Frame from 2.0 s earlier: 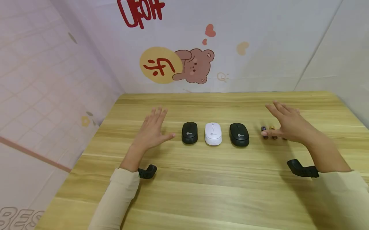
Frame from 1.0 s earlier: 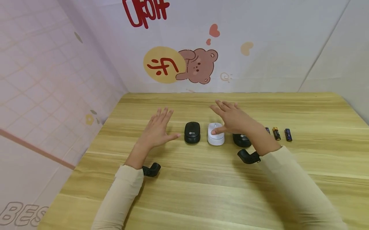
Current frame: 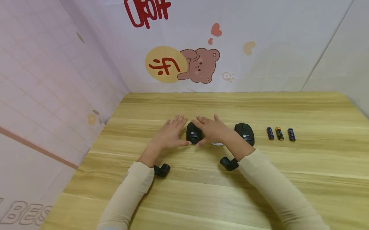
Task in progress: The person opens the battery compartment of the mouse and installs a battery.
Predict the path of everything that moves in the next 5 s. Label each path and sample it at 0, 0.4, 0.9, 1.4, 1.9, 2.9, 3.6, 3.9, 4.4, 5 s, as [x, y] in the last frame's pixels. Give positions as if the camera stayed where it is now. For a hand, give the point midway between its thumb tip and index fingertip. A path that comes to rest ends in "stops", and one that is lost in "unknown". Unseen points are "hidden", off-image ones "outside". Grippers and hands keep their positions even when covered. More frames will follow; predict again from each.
black wireless mouse: [194, 133] [195, 133] [194, 133] [194, 128] [196, 122] [201, 127] [205, 130] [207, 130] stops
left hand: [189, 131] [193, 135] [193, 135] [192, 129] [194, 122] [198, 121] [205, 119] [206, 121] [207, 119] [208, 118]
right hand: [194, 133] [197, 135] [198, 134] [197, 130] [200, 121] [206, 125] [211, 124] [211, 121] stops

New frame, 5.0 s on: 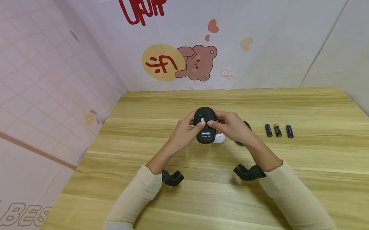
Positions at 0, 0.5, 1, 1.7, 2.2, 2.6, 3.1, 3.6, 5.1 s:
black wireless mouse: [205, 126] [205, 126] [206, 129] [207, 130] [198, 130] [182, 123] [171, 119] [172, 119] [175, 120]
black battery cover: [207, 112] [207, 110] [209, 106] [210, 100] [209, 100] [205, 105] [199, 114] [190, 126] [192, 137]
left hand: [205, 117] [204, 117] [207, 120] [207, 120] [197, 121] [180, 114] [168, 109] [169, 110] [172, 111]
right hand: [208, 118] [208, 118] [210, 118] [211, 109] [208, 109] [205, 114] [199, 124] [192, 135] [195, 148]

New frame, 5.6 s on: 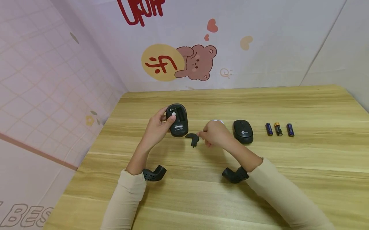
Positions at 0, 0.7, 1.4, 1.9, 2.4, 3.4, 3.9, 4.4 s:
black wireless mouse: [177, 120] [177, 120] [179, 121] [179, 121] [179, 121] [179, 122] [184, 124] [188, 126]
blue AA battery: [269, 129] [269, 129] [269, 129] [269, 129] [268, 130] [267, 127] [259, 123] [243, 125]
left hand: [174, 111] [174, 112] [176, 112] [176, 113] [177, 113] [178, 113] [182, 116] [187, 117]
right hand: [201, 139] [240, 122] [271, 121] [273, 127] [271, 129] [271, 128] [263, 125] [247, 127]

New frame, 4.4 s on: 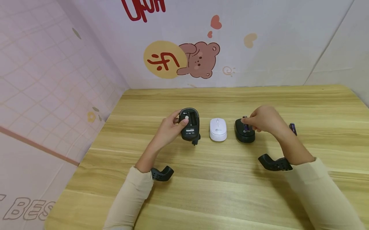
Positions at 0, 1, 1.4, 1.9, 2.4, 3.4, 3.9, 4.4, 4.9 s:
black wireless mouse: [189, 124] [206, 129] [213, 133] [216, 134] stops
blue AA battery: [246, 124] [230, 121] [224, 122] [223, 124] [223, 127] stops
left hand: [188, 115] [206, 119] [214, 123] stops
right hand: [249, 126] [230, 123] [225, 124] [224, 124] [224, 126] [225, 128] [221, 119] stops

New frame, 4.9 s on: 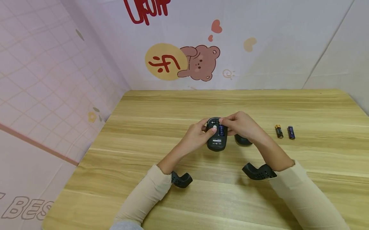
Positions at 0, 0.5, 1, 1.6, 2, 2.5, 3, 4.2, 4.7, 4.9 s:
black wireless mouse: [217, 134] [217, 134] [217, 135] [216, 135] [210, 132] [191, 129] [176, 129] [172, 135] stops
blue AA battery: [221, 129] [222, 129] [221, 130] [222, 130] [215, 128] [195, 124] [180, 124] [176, 130] stops
left hand: [216, 124] [216, 124] [216, 125] [216, 125] [209, 123] [189, 119] [174, 120] [171, 126] [165, 118] [175, 115]
right hand: [221, 122] [221, 122] [221, 123] [220, 125] [221, 122] [227, 121] [230, 119] [230, 120] [229, 122] [228, 123]

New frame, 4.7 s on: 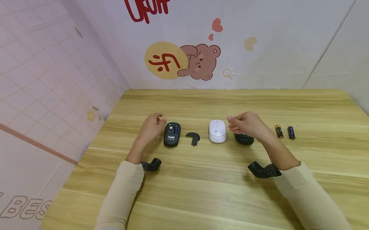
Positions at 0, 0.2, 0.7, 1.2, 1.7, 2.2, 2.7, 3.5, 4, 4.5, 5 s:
white wireless mouse: [217, 131] [217, 131] [217, 131] [217, 131] [217, 131] [217, 128] stops
left hand: [165, 117] [175, 115] [206, 130] [207, 139] [211, 135] [208, 138] [211, 131] [212, 126] [213, 126] [212, 121] [213, 120]
right hand: [229, 122] [228, 123] [225, 128] [222, 131] [221, 131] [225, 129] [224, 127] [222, 123] [223, 121] stops

